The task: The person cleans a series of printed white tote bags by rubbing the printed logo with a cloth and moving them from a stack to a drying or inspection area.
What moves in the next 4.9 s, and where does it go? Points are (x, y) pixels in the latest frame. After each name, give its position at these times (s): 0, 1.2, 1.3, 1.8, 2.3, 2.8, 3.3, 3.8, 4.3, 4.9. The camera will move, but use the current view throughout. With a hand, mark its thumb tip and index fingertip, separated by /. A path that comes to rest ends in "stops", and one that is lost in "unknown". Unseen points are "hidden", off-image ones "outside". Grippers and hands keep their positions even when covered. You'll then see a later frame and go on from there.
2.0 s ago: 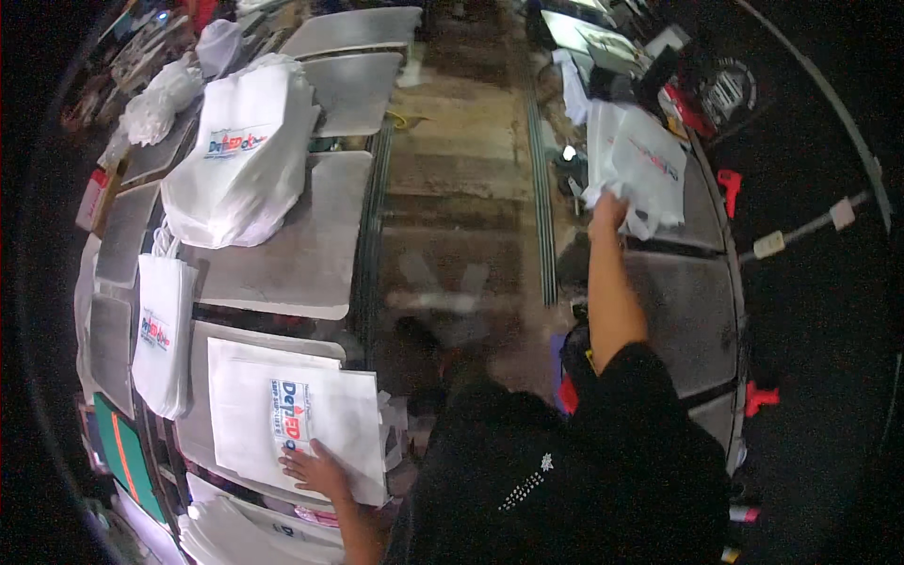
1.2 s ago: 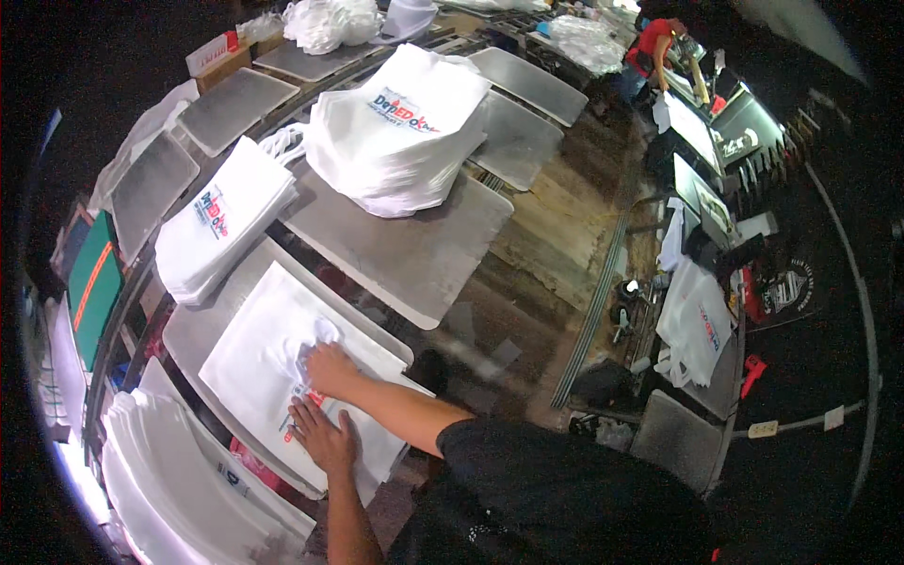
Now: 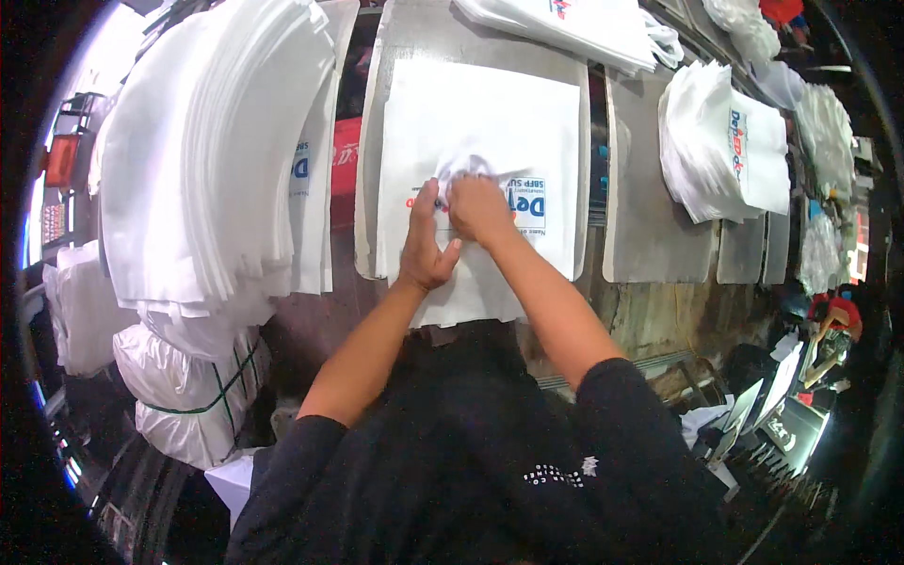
white wiping cloth: (473, 171) (573, 164) (536, 184) (571, 151) (514, 184) (514, 151) (528, 177) (474, 169) (552, 164) (557, 164)
left hand: (458, 235)/(433, 182) (436, 243)/(411, 201) (434, 243)/(410, 201) unknown
right hand: (452, 201)/(459, 202) (540, 186)/(542, 184) (487, 193)/(491, 189) (537, 171)/(540, 170) (499, 217)/(500, 218) (500, 196)/(499, 194) (509, 209)/(508, 201) (445, 208)/(446, 205) (501, 189)/(503, 186) (515, 170)/(514, 170)

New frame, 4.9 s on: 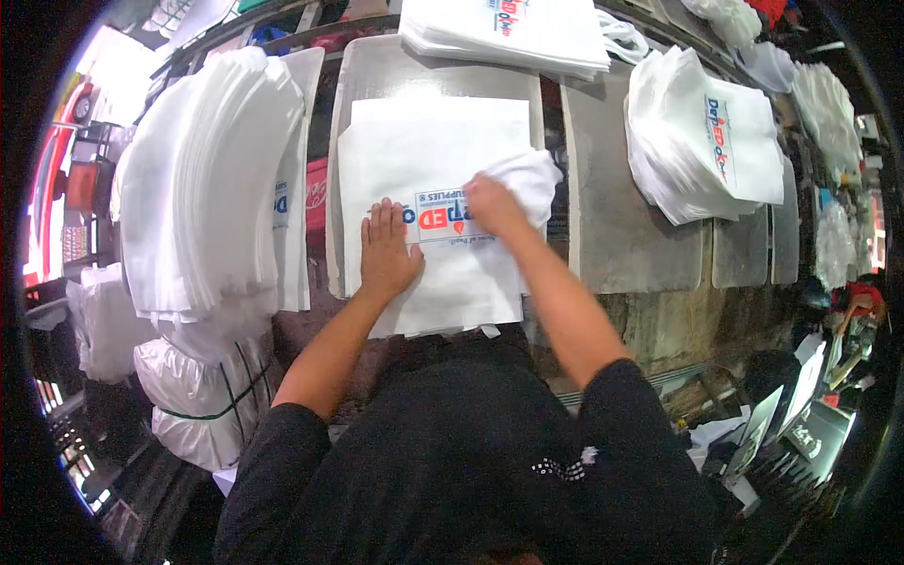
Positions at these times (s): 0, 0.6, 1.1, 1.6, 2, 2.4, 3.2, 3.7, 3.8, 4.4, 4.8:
white wiping cloth: (524, 179) (523, 151) (522, 150) (532, 158) (529, 161) (536, 170) (539, 164) (523, 149) (524, 152) (527, 159) (528, 184)
left hand: (415, 244)/(397, 201) (483, 198)/(486, 177) (476, 199)/(479, 192) (462, 214)/(458, 199) (463, 221)/(466, 193) (464, 222)/(466, 195) (466, 222)/(465, 193) (477, 223)/(464, 195) stops
right hand: (481, 189)/(483, 189) (498, 184)/(492, 160) (494, 186)/(487, 161) (487, 203)/(488, 189) (484, 196)/(487, 185) (482, 196)/(484, 193) (493, 192)/(497, 183) (478, 183)/(480, 177) (477, 194)/(482, 185) (474, 186)/(484, 181) (480, 201)/(492, 198)

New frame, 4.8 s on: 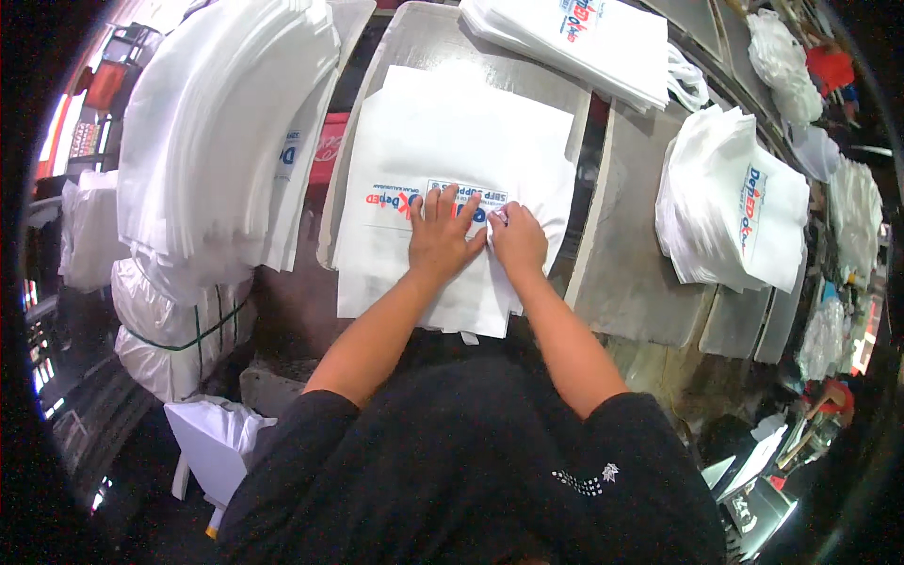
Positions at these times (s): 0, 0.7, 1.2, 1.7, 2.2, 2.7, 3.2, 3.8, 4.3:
white wiping cloth: (547, 198) (552, 203) (558, 204) (552, 207) (550, 211) (542, 240) (530, 266) (529, 252) (530, 250)
right hand: (492, 202)/(505, 202) (499, 199)/(507, 196) (500, 192)/(512, 193) (501, 196)/(515, 203) (503, 203)/(515, 211) (503, 231)/(518, 237) (506, 257)/(518, 248) (499, 223)/(512, 218) (490, 235)/(500, 225)

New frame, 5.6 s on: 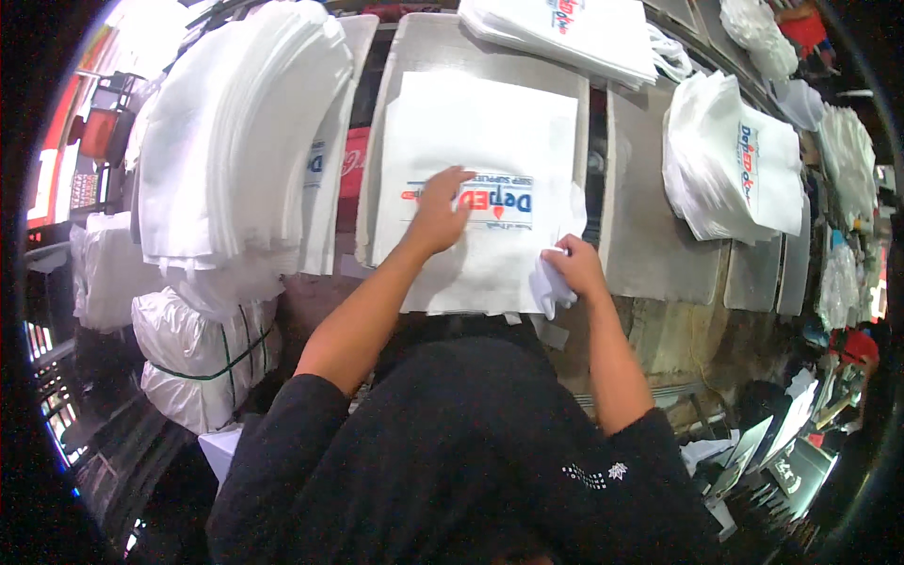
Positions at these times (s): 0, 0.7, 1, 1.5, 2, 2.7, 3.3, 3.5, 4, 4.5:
white wiping cloth: (557, 261) (489, 225) (503, 226) (489, 222) (506, 231) (521, 242) (555, 241) (604, 287) (512, 336) (620, 427)
white printed tote bag: (477, 201) (477, 201) (477, 201) (477, 201) (477, 201) (477, 201) (477, 201) (477, 201) (476, 196) (659, 358)
left hand: (460, 207)/(469, 173) (409, 239)/(402, 207) (411, 242)/(403, 207) (409, 239)/(404, 206) (410, 239)/(404, 206) (409, 240)/(403, 206) (438, 234)/(433, 185) (442, 239)/(439, 190) (395, 287)/(408, 279) (563, 380)/(571, 371)
right hand: (543, 252)/(556, 251) (421, 203)/(431, 197) (435, 245)/(447, 233) (418, 226)/(424, 222) (445, 209)/(455, 210) (466, 206)/(476, 208) (551, 255)/(558, 247) (622, 301)/(628, 297) (536, 287)/(544, 289) (676, 416)/(679, 408)

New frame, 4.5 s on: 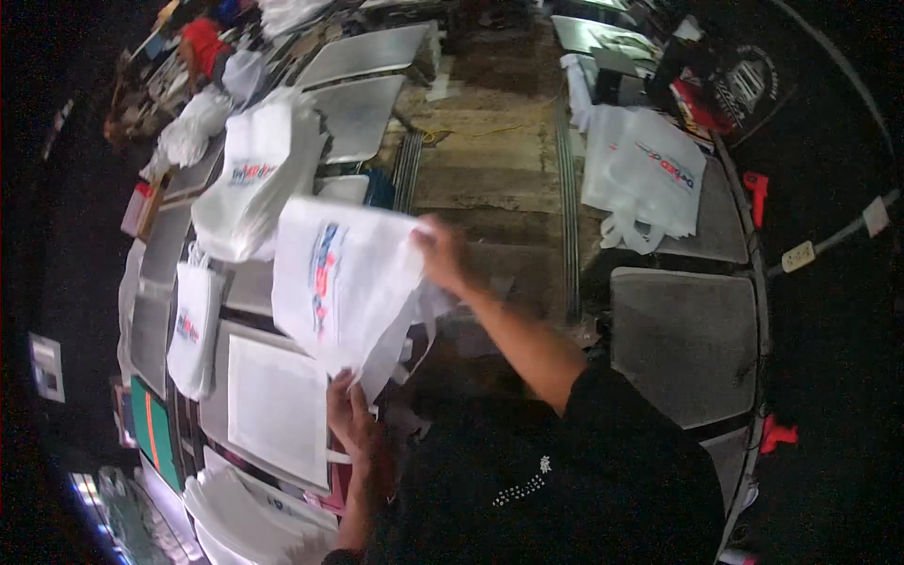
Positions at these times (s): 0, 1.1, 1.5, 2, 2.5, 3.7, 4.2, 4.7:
white wiping cloth: (435, 297) hidden hidden (428, 204) (294, 300) (303, 346) (293, 341) (297, 362)
white printed tote bag: (346, 282) (633, 202) (603, 166) stops
white printed tote bag: (233, 534) (233, 534) outside outside (221, 424) (302, 417) stops
left hand: (353, 389)/(351, 378) (337, 442)/(329, 440) (247, 557)/outside (205, 557)/(206, 553) (262, 481)/(267, 468) (315, 396)/(291, 402) (313, 394)/(289, 399) (307, 417)/(291, 415)
right hand: (408, 234)/(410, 225) (663, 204)/(672, 209) (633, 92)/(638, 96) (429, 127)/(440, 116) (265, 225)/(269, 216) (300, 376)/(300, 372) (292, 369)/(294, 362) (300, 399)/(303, 395)

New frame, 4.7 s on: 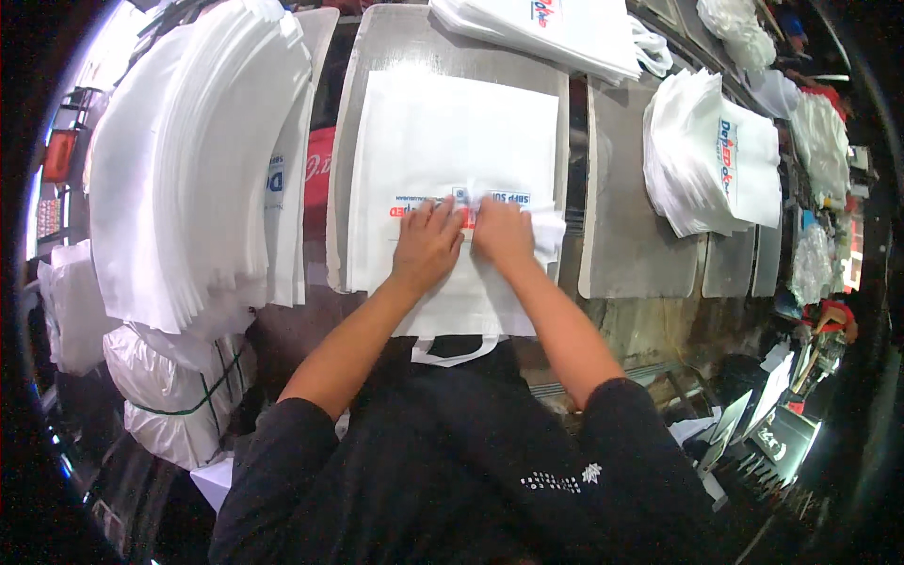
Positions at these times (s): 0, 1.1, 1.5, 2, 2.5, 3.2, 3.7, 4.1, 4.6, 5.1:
white wiping cloth: (537, 226) (467, 229) (452, 197) (494, 228) (522, 264) (564, 204) (550, 198) (544, 197) (544, 198) (562, 220)
left hand: (459, 238)/(460, 213) (381, 240)/(378, 203) (375, 237)/(364, 200) (392, 232)/(381, 199) (444, 229)/(441, 201) (502, 198)/(507, 180) (501, 198)/(504, 191) (489, 221)/(494, 212) (474, 244)/(480, 239) (452, 256)/(451, 237)
right hand: (481, 219)/(484, 219) (420, 231)/(421, 225) (400, 209)/(403, 201) (444, 228)/(446, 222) (484, 257)/(484, 251) (513, 174)/(512, 159) (517, 181)/(511, 158) (516, 182)/(511, 159) (511, 183)/(512, 163) (512, 232)/(511, 219)

